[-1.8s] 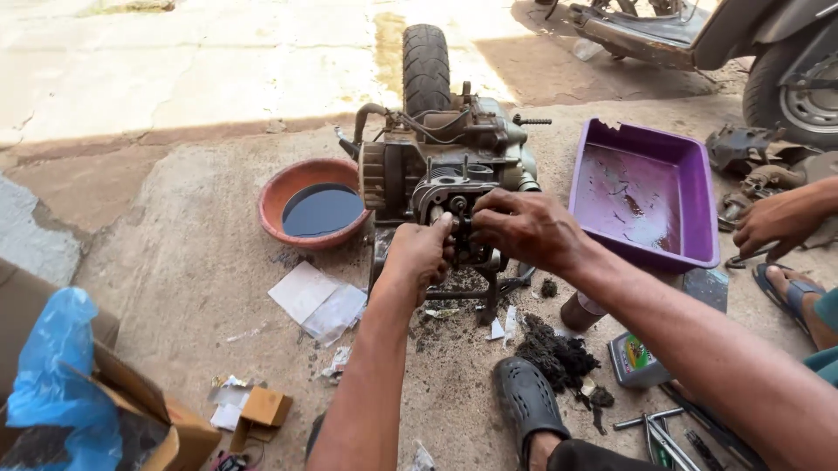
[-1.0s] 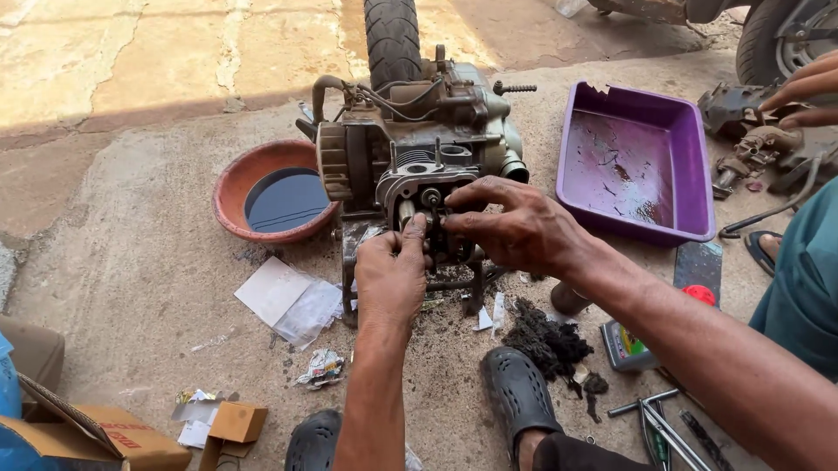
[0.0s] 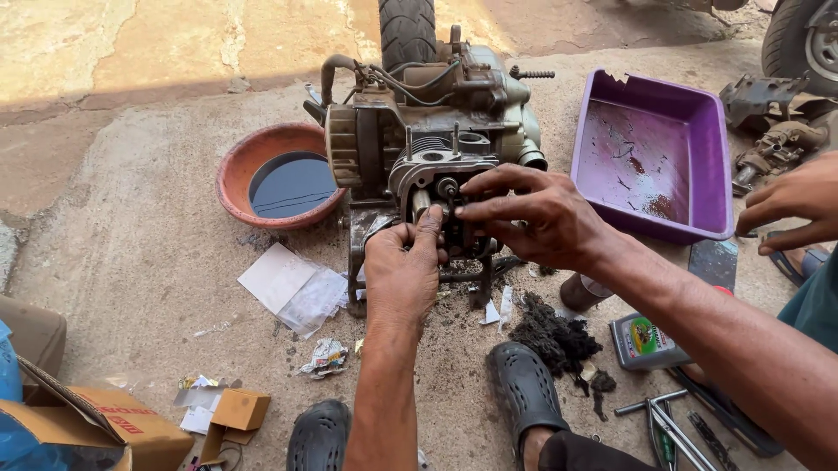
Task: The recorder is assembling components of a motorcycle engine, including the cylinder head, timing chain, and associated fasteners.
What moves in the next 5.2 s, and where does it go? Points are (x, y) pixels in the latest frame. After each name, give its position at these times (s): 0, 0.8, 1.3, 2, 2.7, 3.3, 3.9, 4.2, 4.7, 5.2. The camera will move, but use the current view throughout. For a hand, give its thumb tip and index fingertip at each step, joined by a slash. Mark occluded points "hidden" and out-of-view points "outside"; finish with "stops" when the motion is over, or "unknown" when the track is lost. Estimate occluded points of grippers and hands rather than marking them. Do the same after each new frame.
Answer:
small steel head nut: hidden hidden (394, 317) (419, 291) (401, 274) hidden hidden hidden hidden hidden
small steel head nut: hidden hidden (383, 317) (405, 355) (398, 357) (396, 349) stops
small steel head nut: hidden hidden (394, 327) (402, 364) (395, 367) (393, 358) (392, 359) (391, 359) (389, 360) (392, 353)
left hand: (438, 209)/(442, 249) (436, 212)/(442, 250) (329, 302)/(395, 282) (358, 336)/(401, 326) (362, 335)/(391, 331) (358, 328)/(388, 322) stops
right hand: (471, 234)/(468, 212) (469, 230)/(465, 216) (432, 344)/(424, 319) (432, 304)/(425, 291) (410, 293)/(407, 276) (403, 283)/(431, 276) (396, 301)/(447, 277) (400, 286)/(445, 282) (401, 291)/(447, 274) (414, 279)/(450, 278)

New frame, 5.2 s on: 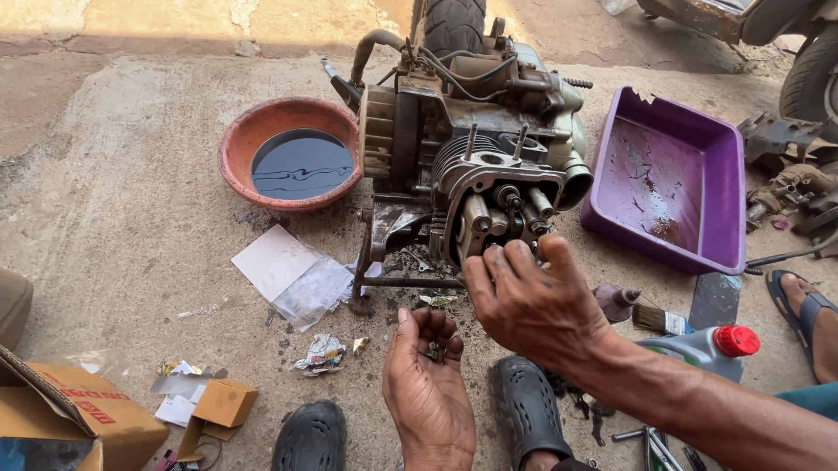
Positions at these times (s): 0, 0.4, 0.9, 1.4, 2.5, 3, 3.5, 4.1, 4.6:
small steel head nut: (435, 347) (439, 347) (441, 346) (441, 341) (501, 276) (502, 278) (501, 283) (493, 282) (504, 282)
left hand: (396, 319)/(424, 313) (402, 322)/(428, 316) (406, 321)/(431, 317) (403, 319)/(437, 308) (395, 337)/(404, 341) (391, 336)/(402, 337) (394, 337)/(405, 338) (398, 337)/(408, 339) (405, 306)/(417, 314)
right hand: (465, 275)/(502, 280) (466, 271)/(500, 282) (451, 293)/(499, 280) (469, 270)/(489, 272) (523, 311)/(501, 290) (522, 314)/(502, 291) (507, 294)/(511, 275) (490, 293)/(502, 278) (508, 286)/(510, 284)

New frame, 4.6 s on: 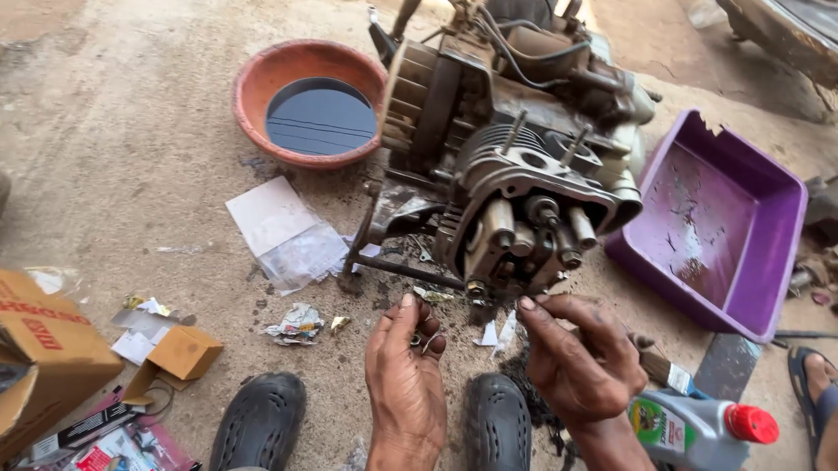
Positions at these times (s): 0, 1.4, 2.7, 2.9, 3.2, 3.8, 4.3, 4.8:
small steel head nut: (522, 305) (516, 290) (506, 299) stops
small steel head nut: (416, 340) hidden (530, 237) (526, 237) (530, 231) (521, 234) (529, 230) (527, 226)
left hand: (404, 300)/(415, 311) (420, 306)/(425, 307) (547, 245)/(525, 223) (548, 244)/(522, 223) (543, 244)/(535, 223) (525, 252)/(507, 212) (528, 243)/(517, 217) (551, 256)/(510, 193)
right hand: (526, 310)/(529, 309) (505, 295)/(531, 289) (514, 320)/(553, 291) (518, 317)/(553, 292) (517, 321)/(553, 293) (515, 323)/(549, 294) (514, 322)/(550, 293) (521, 330)/(549, 299)

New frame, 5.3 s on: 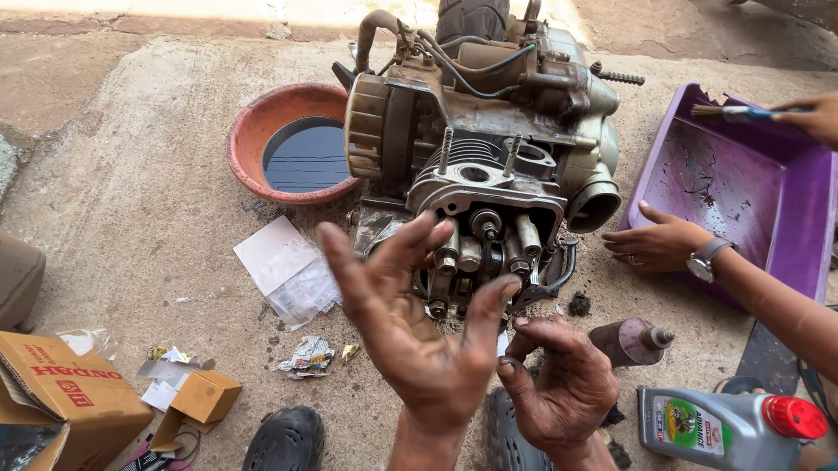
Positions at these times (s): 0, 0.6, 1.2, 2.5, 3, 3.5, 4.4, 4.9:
small steel head nut: (446, 264) (460, 264) (456, 251) (470, 251) stops
left hand: (492, 270)/(338, 227) (480, 269)/(354, 235) (469, 262)/(366, 227) (482, 278)/(382, 236) (448, 431)/(286, 323) unknown
right hand: (500, 363)/(527, 326) (501, 364)/(525, 330) (503, 359)/(528, 324) (774, 149)/(813, 147) outside outside outside outside

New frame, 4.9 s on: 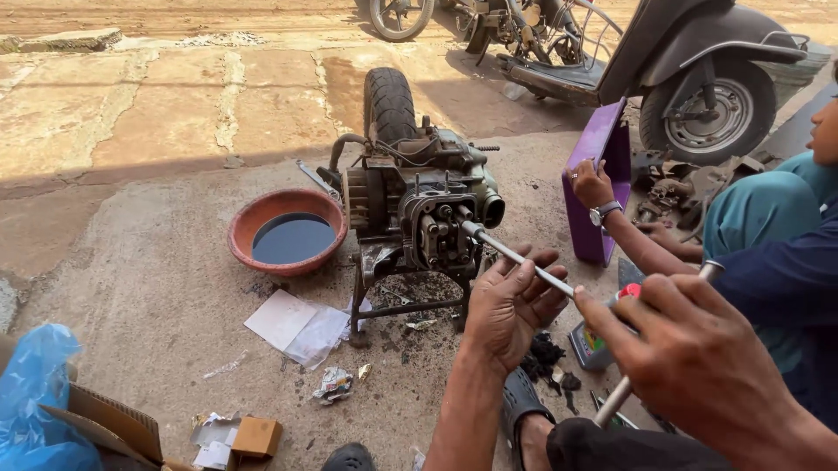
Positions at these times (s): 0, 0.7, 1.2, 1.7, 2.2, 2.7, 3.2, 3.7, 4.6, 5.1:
steel T-handle socket wrench: (550, 279) (549, 299) (538, 297) (533, 308) (522, 344) (471, 354) (435, 343) (421, 328) (491, 341) (474, 305)
left hand: (527, 261)/(528, 245) (539, 263)/(559, 254) (537, 260)/(559, 244) (514, 273)/(522, 258) (491, 293)/(500, 290) (449, 296)/(467, 296) (460, 301)/(480, 289) (465, 299)/(478, 290) (465, 294)/(471, 284) (499, 255)/(509, 250)
right hand: (612, 334)/(591, 293) (574, 313)/(586, 292) (550, 331)/(580, 282) (582, 346)/(604, 324) (625, 403)/(620, 380) (567, 423)/(566, 375) (569, 358)/(527, 359) (513, 395)/(517, 374) (678, 329)/(665, 337) (639, 316)/(668, 360)

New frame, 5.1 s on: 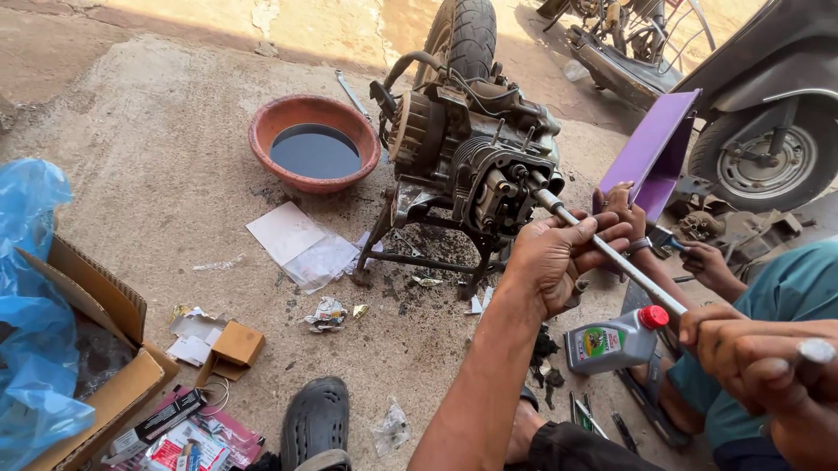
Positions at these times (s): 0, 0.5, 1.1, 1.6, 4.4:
steel T-handle socket wrench: (626, 267) (636, 256) (834, 240) (767, 255) (674, 240)
left hand: (589, 218)/(599, 216) (594, 248)/(585, 226) outside (818, 376)/(785, 365) (709, 146)/(691, 134)
right hand: (758, 334)/(748, 384) (660, 415)/(693, 389) (833, 422)/(744, 373) (810, 358)/(788, 338) (726, 344)/(675, 274)

